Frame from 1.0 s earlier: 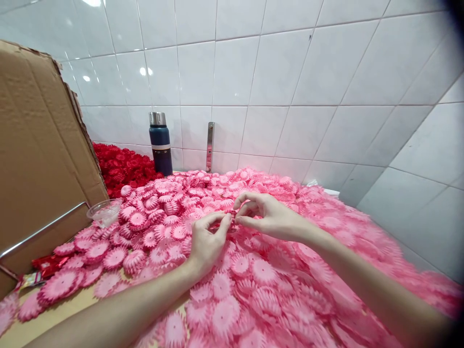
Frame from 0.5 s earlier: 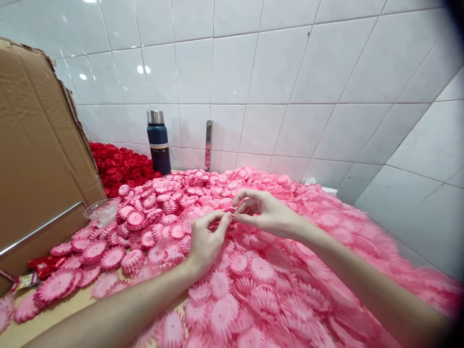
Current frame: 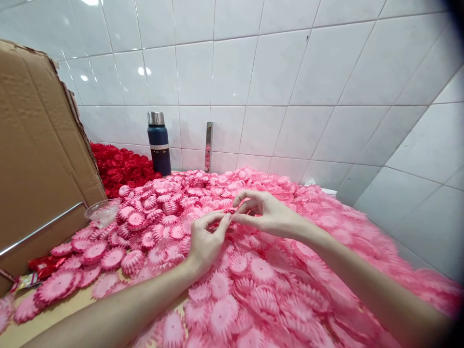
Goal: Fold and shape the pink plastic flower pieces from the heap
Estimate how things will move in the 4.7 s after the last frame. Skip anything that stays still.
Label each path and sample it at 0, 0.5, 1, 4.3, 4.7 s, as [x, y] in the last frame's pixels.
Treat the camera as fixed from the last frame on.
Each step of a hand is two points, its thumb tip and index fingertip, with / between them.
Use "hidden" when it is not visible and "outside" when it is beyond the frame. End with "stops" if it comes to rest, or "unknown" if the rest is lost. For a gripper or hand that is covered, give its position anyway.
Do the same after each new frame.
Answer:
small stack of pink plastic flower pieces: [230, 212] [222, 217] [214, 213] [239, 222] [238, 215]
left hand: [232, 217]/[236, 217] [224, 211]/[227, 221] [215, 205]/[219, 211] [249, 232]/[242, 213] [246, 228]/[241, 208]
right hand: [235, 218]/[235, 211] [246, 222]/[243, 214] [260, 237]/[254, 237] unknown

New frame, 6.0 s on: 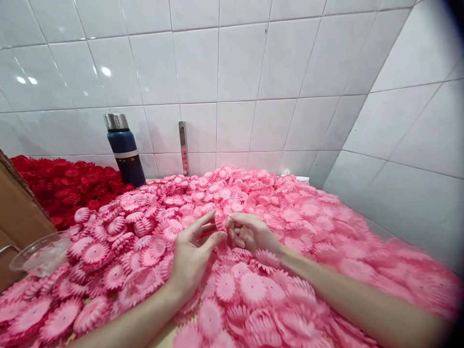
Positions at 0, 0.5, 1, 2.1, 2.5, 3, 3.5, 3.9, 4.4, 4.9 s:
small stack of pink plastic flower pieces: [220, 221] [225, 227] [227, 230] [227, 226] [218, 225] [216, 220] [225, 229] stops
left hand: [226, 232]/[218, 211] [230, 237]/[228, 217] [231, 240]/[229, 221] [224, 235]/[219, 216] [220, 229]/[215, 217] [221, 229]/[211, 216] [230, 238]/[225, 218] stops
right hand: [231, 215]/[229, 229] [230, 229]/[229, 234] [229, 229]/[230, 234] [239, 215]/[241, 234] [225, 225]/[228, 232] [232, 218]/[236, 227] [229, 226]/[228, 235] stops

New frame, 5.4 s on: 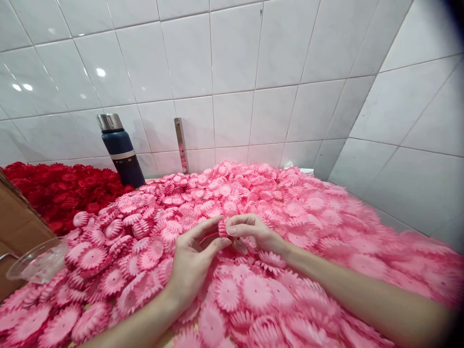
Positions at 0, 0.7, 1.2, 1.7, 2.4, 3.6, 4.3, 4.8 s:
left hand: [230, 238]/[225, 218] [229, 238]/[225, 218] [225, 232]/[222, 215] [226, 233]/[224, 216] [224, 228]/[229, 227] [224, 228]/[230, 225] [212, 225]/[217, 235] [221, 227]/[219, 222]
right hand: [229, 231]/[227, 237] [230, 230]/[229, 236] [228, 228]/[227, 234] [227, 226]/[227, 232] [227, 230]/[226, 239] [229, 230]/[229, 235] [238, 227]/[238, 230] [224, 228]/[227, 233]

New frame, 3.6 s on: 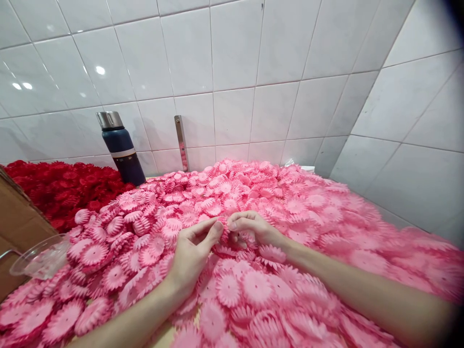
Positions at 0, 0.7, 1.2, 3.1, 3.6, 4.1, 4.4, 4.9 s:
left hand: [225, 225]/[230, 222] [212, 222]/[218, 231] [222, 223]/[219, 219] [222, 223]/[222, 219] [215, 223]/[214, 213] [222, 228]/[225, 230] [225, 228]/[225, 232] [210, 224]/[214, 234]
right hand: [230, 227]/[230, 232] [238, 223]/[238, 227] [224, 225]/[227, 230] [231, 225]/[233, 233] [231, 224]/[234, 232] [228, 225]/[230, 234] [227, 228]/[228, 233] [232, 225]/[235, 232]

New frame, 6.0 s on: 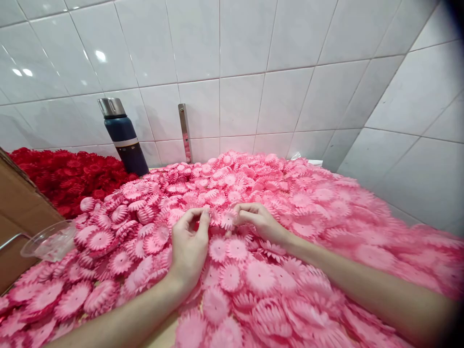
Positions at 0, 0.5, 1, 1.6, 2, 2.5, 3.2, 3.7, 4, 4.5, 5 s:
small stack of pink plastic flower pieces: [216, 217] [223, 215] [228, 212] [226, 218] [228, 218] [225, 211] [223, 208] [221, 210] [222, 209] [226, 216] [226, 215]
left hand: [211, 213]/[213, 215] [217, 214]/[219, 215] [229, 223]/[225, 204] [224, 217]/[217, 205] [224, 217]/[225, 207] [226, 219]/[223, 205] [217, 212]/[210, 195] [224, 219]/[213, 193] [228, 221]/[219, 197] [234, 227]/[228, 203] [234, 225]/[228, 205]
right hand: [231, 217]/[236, 227] [231, 210]/[238, 222] [230, 212]/[233, 220] [233, 218]/[243, 222] [228, 216]/[240, 218] [226, 213]/[225, 206] [228, 206]/[235, 222] [227, 208]/[240, 223] [229, 219]/[231, 216] [231, 217]/[228, 218] [232, 219]/[229, 222]

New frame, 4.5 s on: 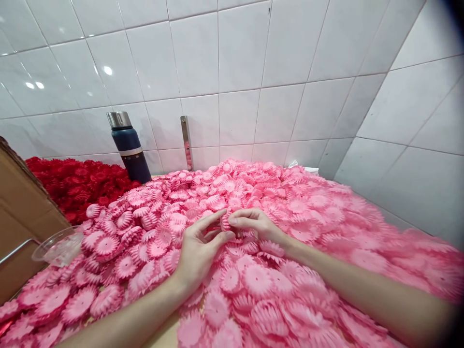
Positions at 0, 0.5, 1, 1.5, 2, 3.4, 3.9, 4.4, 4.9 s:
left hand: [234, 232]/[228, 209] [234, 230]/[228, 211] [235, 232]/[229, 212] [232, 229]/[228, 212] [215, 218]/[218, 211] [225, 223]/[226, 224] stops

